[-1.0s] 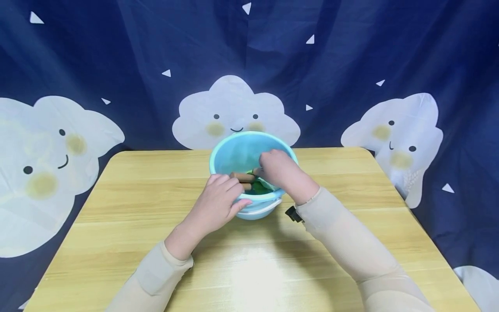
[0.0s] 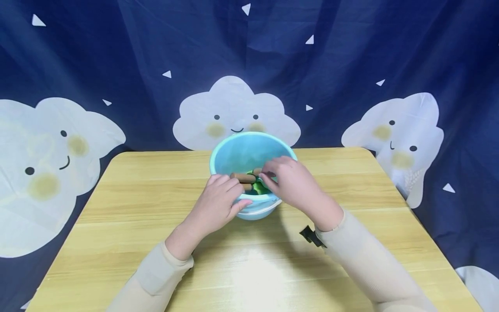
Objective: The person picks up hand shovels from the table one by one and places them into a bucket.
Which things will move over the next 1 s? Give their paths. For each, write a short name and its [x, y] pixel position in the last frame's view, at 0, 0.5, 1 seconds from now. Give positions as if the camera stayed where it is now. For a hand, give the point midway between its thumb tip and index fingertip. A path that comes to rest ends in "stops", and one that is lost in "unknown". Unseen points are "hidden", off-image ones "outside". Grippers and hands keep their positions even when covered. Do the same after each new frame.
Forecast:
right hand: [259, 178] [259, 192] [260, 201]

